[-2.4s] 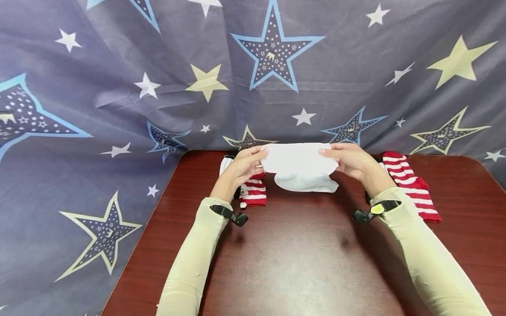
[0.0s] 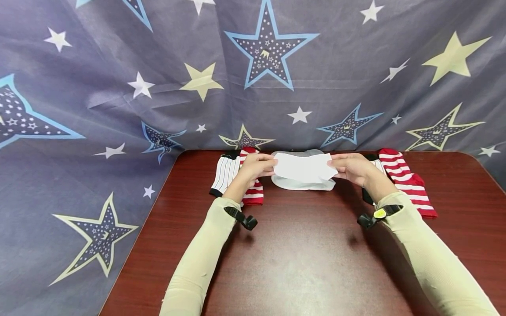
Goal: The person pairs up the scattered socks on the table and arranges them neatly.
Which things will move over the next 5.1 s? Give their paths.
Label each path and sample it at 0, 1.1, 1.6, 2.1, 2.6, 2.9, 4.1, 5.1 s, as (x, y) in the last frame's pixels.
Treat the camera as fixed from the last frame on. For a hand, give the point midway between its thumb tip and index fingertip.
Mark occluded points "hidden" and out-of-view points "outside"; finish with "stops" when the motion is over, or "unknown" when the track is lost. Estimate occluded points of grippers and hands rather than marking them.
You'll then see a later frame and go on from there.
white ankle sock: (304, 169) (304, 176) stops
left hand: (271, 160) (274, 163) (275, 163) (276, 163) (275, 164) (275, 165) (269, 174) (269, 176)
right hand: (320, 161) (313, 169) (314, 169) (316, 169) (315, 170) (317, 170) (319, 173) (321, 176)

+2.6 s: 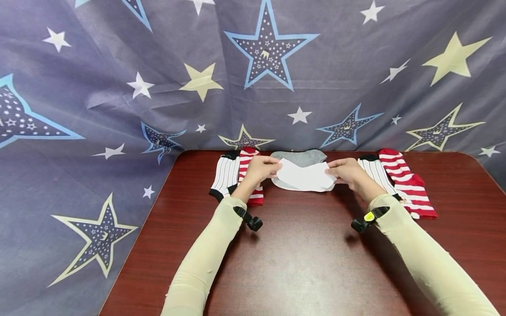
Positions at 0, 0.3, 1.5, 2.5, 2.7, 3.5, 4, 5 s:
left hand: (275, 164) (275, 165) (269, 175) (269, 177) (269, 177) (268, 178) (266, 179) (268, 174)
right hand: (315, 171) (317, 170) (319, 174) (321, 176) stops

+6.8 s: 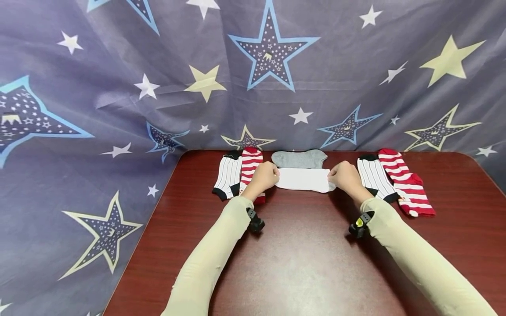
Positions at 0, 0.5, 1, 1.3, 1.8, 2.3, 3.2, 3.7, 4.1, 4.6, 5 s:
red and white striped sock: (248, 173) (248, 173) (248, 173) (248, 173) (248, 173) (248, 173) (248, 173) (257, 180) stops
left hand: (270, 177) (260, 164) (242, 157) (237, 162) (234, 169) (233, 173) (237, 175) (239, 175) (240, 175) (244, 177) (245, 178)
right hand: (323, 179) (309, 167) (289, 162) (278, 165) (268, 170) (264, 173) (260, 177) stops

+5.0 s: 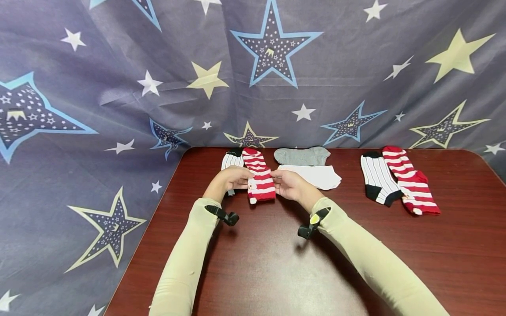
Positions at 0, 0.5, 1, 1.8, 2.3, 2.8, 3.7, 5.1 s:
left hand: (247, 175) (249, 175) (256, 175) (257, 172) (256, 171) (257, 167) (254, 167) (252, 162)
right hand: (261, 174) (260, 178) (259, 179) (258, 181) (259, 184) (259, 187) (259, 180) (259, 186)

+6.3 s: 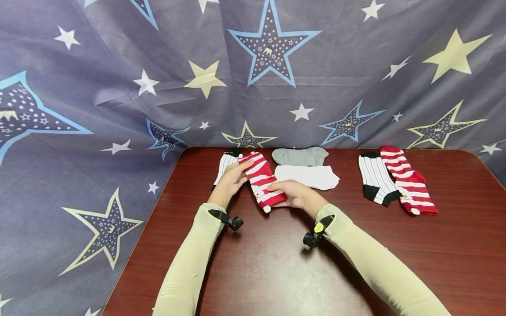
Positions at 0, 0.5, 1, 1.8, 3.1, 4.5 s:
red and white striped sock: (261, 176) (260, 176) (261, 176) (262, 175) (270, 171) (285, 170)
right hand: (260, 188) (260, 187) (262, 188) (268, 188) (284, 177) (305, 169)

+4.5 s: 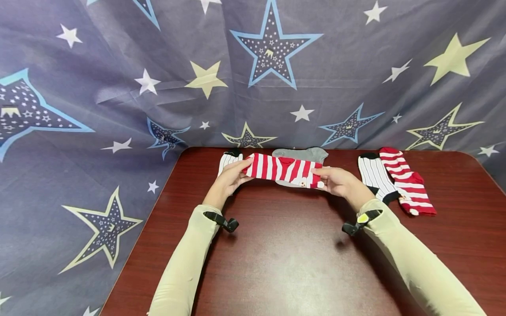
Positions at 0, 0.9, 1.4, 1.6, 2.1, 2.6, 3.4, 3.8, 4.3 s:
red and white striped sock: (285, 170) (292, 171) (296, 175) (297, 175) (299, 181) (300, 188) stops
left hand: (246, 161) (251, 164) (253, 168) (254, 170) (256, 176) (257, 181) (258, 185) stops
right hand: (305, 170) (313, 169) (315, 172) (317, 174) (319, 178) (320, 183) (319, 189) stops

